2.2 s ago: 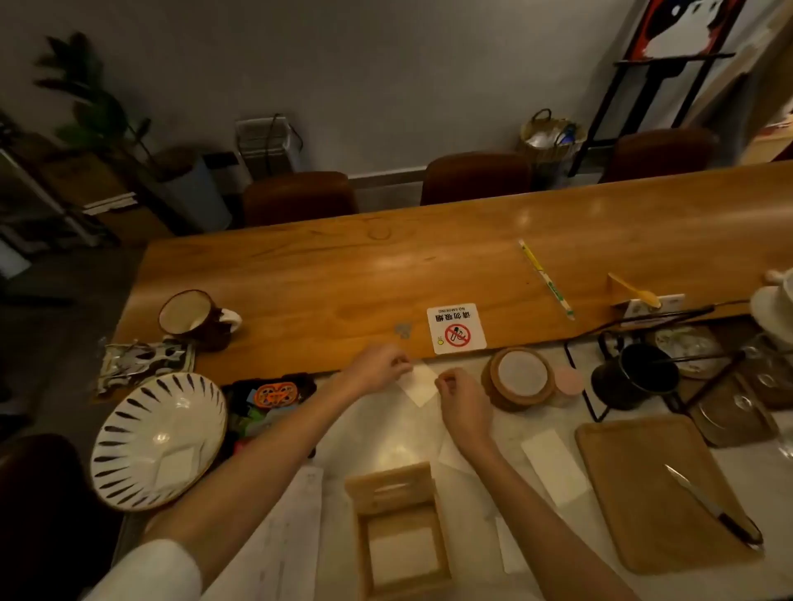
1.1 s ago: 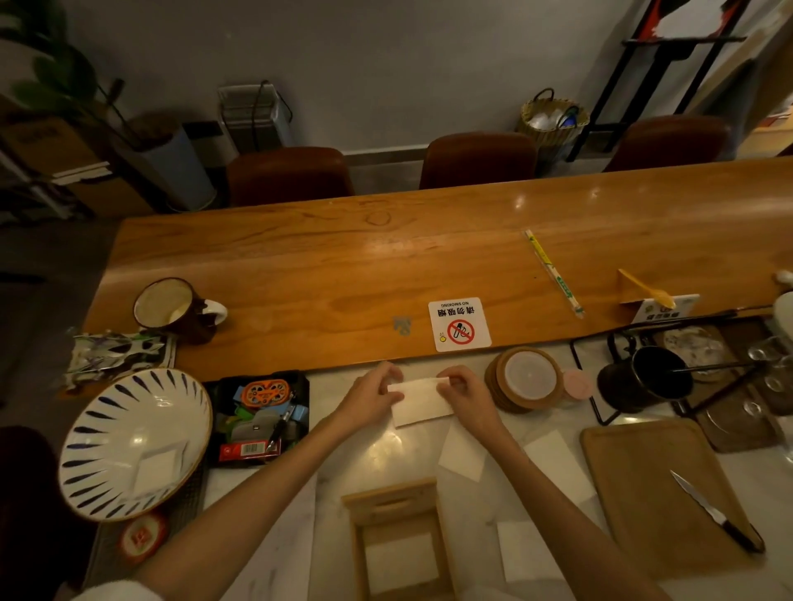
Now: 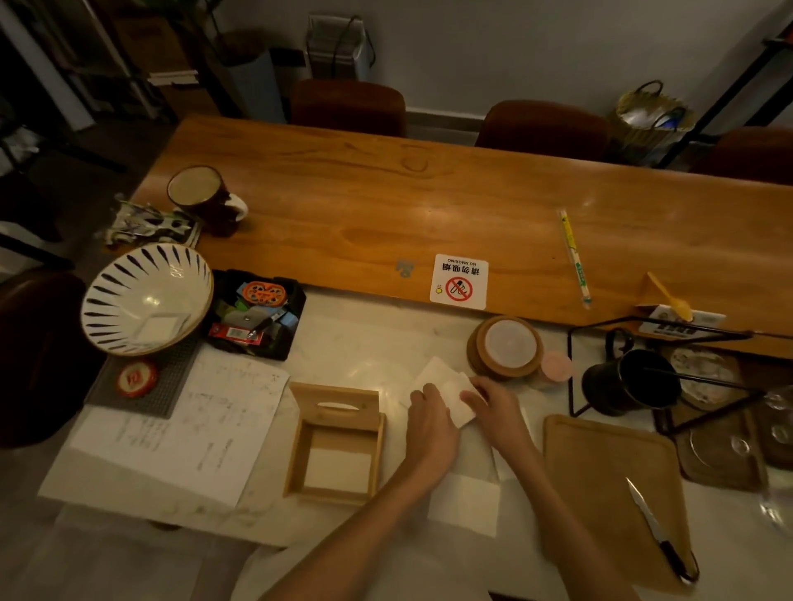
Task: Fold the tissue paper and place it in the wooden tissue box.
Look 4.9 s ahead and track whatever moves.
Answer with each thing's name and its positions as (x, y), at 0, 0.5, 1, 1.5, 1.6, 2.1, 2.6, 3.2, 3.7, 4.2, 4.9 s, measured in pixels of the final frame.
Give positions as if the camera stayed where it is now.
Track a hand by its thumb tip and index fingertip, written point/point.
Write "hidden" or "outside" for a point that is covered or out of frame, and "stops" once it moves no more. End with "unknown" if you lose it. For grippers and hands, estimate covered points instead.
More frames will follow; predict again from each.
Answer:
white folded tissue: (449, 389) (441, 391) (467, 433) (514, 436) (513, 435) (486, 457) (467, 504) (469, 498) (473, 477) (472, 485) (461, 491)
left hand: (443, 407)/(439, 392) (422, 411)/(424, 392) (456, 421)/(459, 409) (509, 423)/(515, 402) (506, 426)/(516, 401) (476, 459)/(475, 444) (444, 500)/(455, 472) (448, 489)/(459, 475) (455, 487)/(460, 463) (460, 494)/(458, 446) (443, 483)/(455, 466)
right hand: (465, 393)/(459, 390) (444, 402)/(457, 372) (485, 437)/(489, 419) (520, 449)/(533, 441) (520, 450)/(529, 441) (501, 469)/(505, 456) (480, 509)/(491, 476) (494, 512)/(487, 492) (481, 514)/(548, 474) (475, 522)/(521, 464) (483, 504)/(486, 481)

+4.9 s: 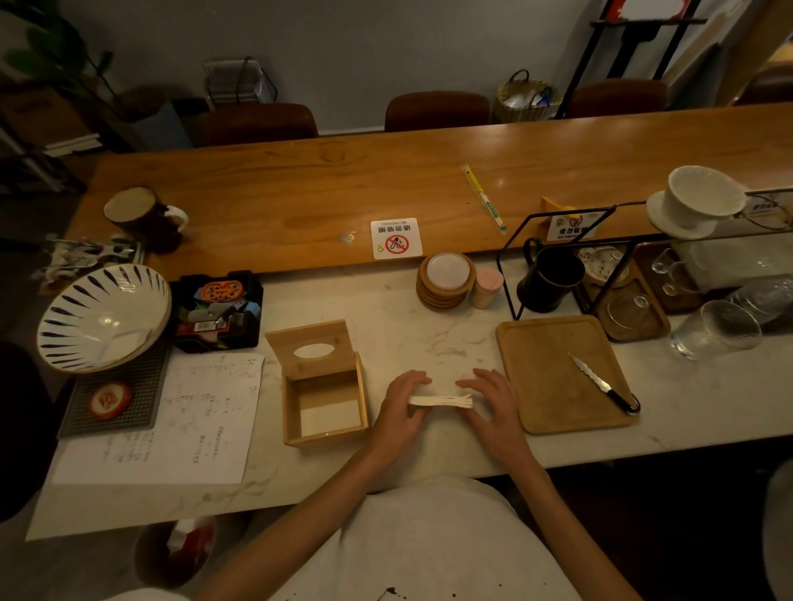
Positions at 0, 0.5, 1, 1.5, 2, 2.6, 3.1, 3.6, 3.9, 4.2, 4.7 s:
white folded tissue: (441, 401) (441, 395) (446, 409) (429, 365) (306, 402) (319, 417) (317, 417) (327, 412) (327, 408) (322, 407) (297, 378)
wooden tissue box with hinged lid: (325, 403) (325, 403) (325, 403) (325, 403) (328, 403) (327, 403) (329, 399) (328, 402) (333, 403) (330, 403) (322, 376)
left hand: (425, 402)/(431, 382) (426, 399)/(427, 388) (437, 403)/(430, 390) (285, 388)/(281, 363) (285, 406)/(283, 374) (289, 415)/(281, 365) (289, 416)/(284, 372) (296, 411)/(309, 387) (311, 407)/(316, 413) (307, 405)/(312, 409) (263, 382)/(290, 373)
right hand: (461, 403)/(459, 387) (465, 402)/(465, 389) (468, 402)/(462, 392) (429, 381)/(424, 362) (328, 393)/(306, 375) (325, 412)/(306, 384) (322, 426)/(312, 395) (351, 394)/(348, 388) (353, 405)/(357, 398) (354, 402)/(358, 394) (377, 368)/(353, 375)

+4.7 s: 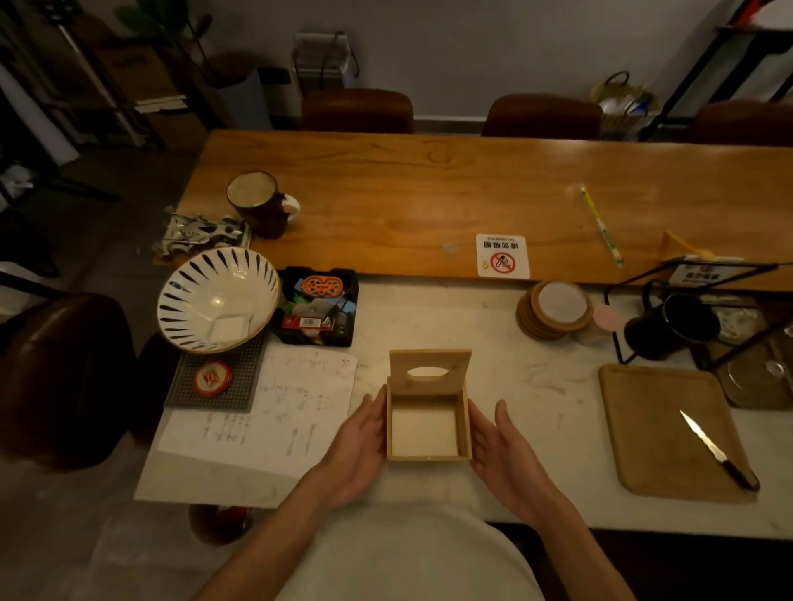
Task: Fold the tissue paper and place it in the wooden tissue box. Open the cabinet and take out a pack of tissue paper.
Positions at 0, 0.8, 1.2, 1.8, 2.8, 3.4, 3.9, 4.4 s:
white cabinet door: hidden hidden hidden (328, 450) (328, 450) (322, 525) (261, 556) (207, 534)
left hand: (374, 394)/(395, 386) (387, 405)/(361, 374) (401, 495)/(389, 455) (388, 490)/(387, 463) (379, 504)/(394, 496) outside/(316, 596) outside (217, 516)/(189, 521)
right hand: (496, 403)/(459, 400) (482, 409)/(488, 376) (470, 498)/(482, 457) (497, 496)/(485, 482) (453, 569)/(438, 532) outside outside (307, 474)/(303, 471)

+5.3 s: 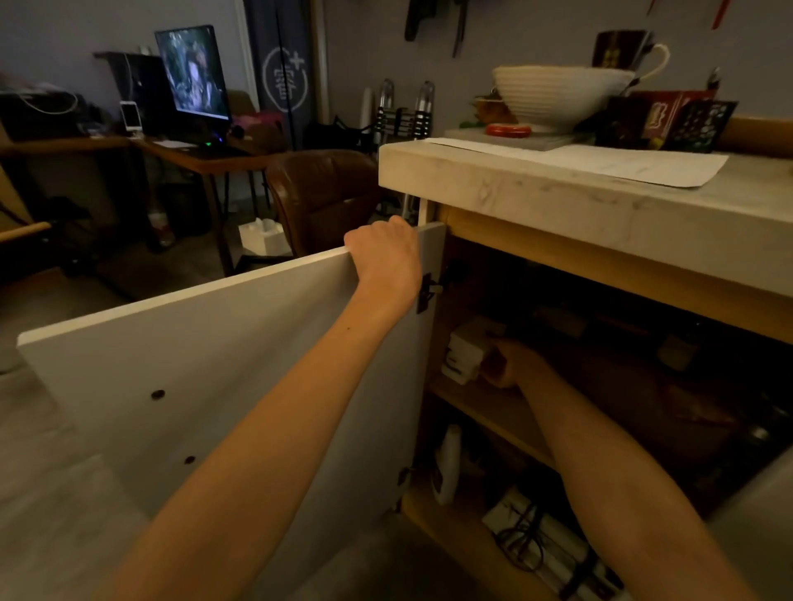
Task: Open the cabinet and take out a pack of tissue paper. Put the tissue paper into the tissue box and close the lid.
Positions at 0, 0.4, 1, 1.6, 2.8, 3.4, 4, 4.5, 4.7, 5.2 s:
white cabinet door: (273, 427) (269, 430) (306, 432) (319, 481) (529, 410) (513, 368) stops
thick stack of white tissues: (475, 341) (476, 336) (484, 332) (340, 314) outside hidden hidden outside outside outside
left hand: (401, 264)/(388, 239) (403, 266)/(389, 241) (408, 266)/(380, 236) (164, 367)/(199, 385) (736, 394)/(637, 359) outside unknown
right hand: (479, 339)/(485, 356) (475, 328)/(476, 339) (483, 335)/(490, 328) (352, 332)/(354, 321) outside unknown

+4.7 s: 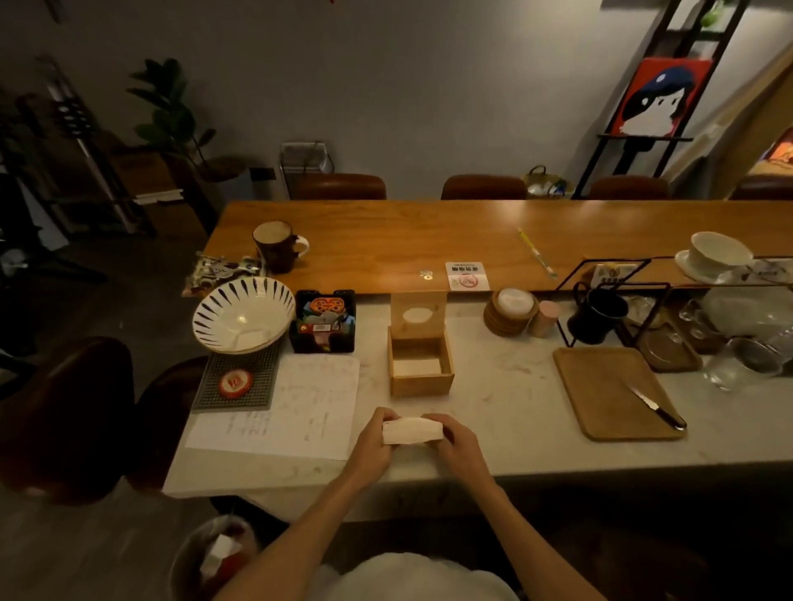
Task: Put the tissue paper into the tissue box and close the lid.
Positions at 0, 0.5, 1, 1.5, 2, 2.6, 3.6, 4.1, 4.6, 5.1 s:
thick stack of white tissues: (413, 431) (414, 434) (433, 430) (430, 426) (435, 425) (433, 428) (436, 430) (443, 430) (444, 323) (420, 354)
left hand: (409, 435)/(402, 418) (401, 443)/(400, 427) (424, 444)/(422, 413) (427, 440)/(409, 406) (430, 444)/(413, 409) (421, 436)/(416, 417) (425, 426)/(424, 421) (430, 425)/(426, 409) (382, 350)/(377, 343) (392, 375)/(390, 361)
right hand: (426, 433)/(421, 417) (424, 442)/(424, 424) (443, 431)/(445, 418) (446, 434)/(453, 406) (444, 436)/(458, 404) (449, 438)/(451, 416) (455, 421)/(450, 414) (457, 432)/(452, 412) (448, 323)/(443, 308) (421, 349)/(410, 342)

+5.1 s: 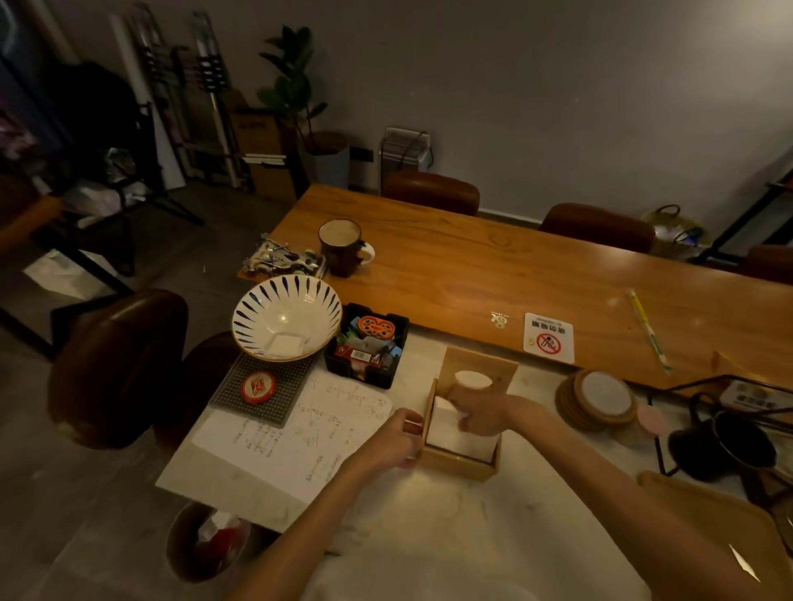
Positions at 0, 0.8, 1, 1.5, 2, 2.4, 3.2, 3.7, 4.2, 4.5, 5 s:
thick stack of white tissues: (461, 429) (463, 431) (464, 430) (459, 430) (459, 430) (464, 426) (482, 413) stops
left hand: (421, 443)/(424, 422) (421, 440)/(426, 422) (421, 440)/(426, 421) (421, 439)/(425, 421) (420, 441)/(427, 423) (428, 436)/(447, 400) (434, 404)/(447, 398) (428, 371)/(440, 402) (455, 392)/(447, 406) (448, 413)/(446, 395) (452, 424)/(453, 393)
right hand: (465, 423)/(455, 406) (466, 432)/(440, 411) (462, 429)/(443, 410) (453, 444)/(436, 408) (447, 446)/(439, 417) (470, 429)/(448, 404) (493, 420)/(491, 412) (552, 401)/(507, 412) (504, 414)/(495, 398) (489, 444)/(496, 399) (487, 419)/(484, 413)

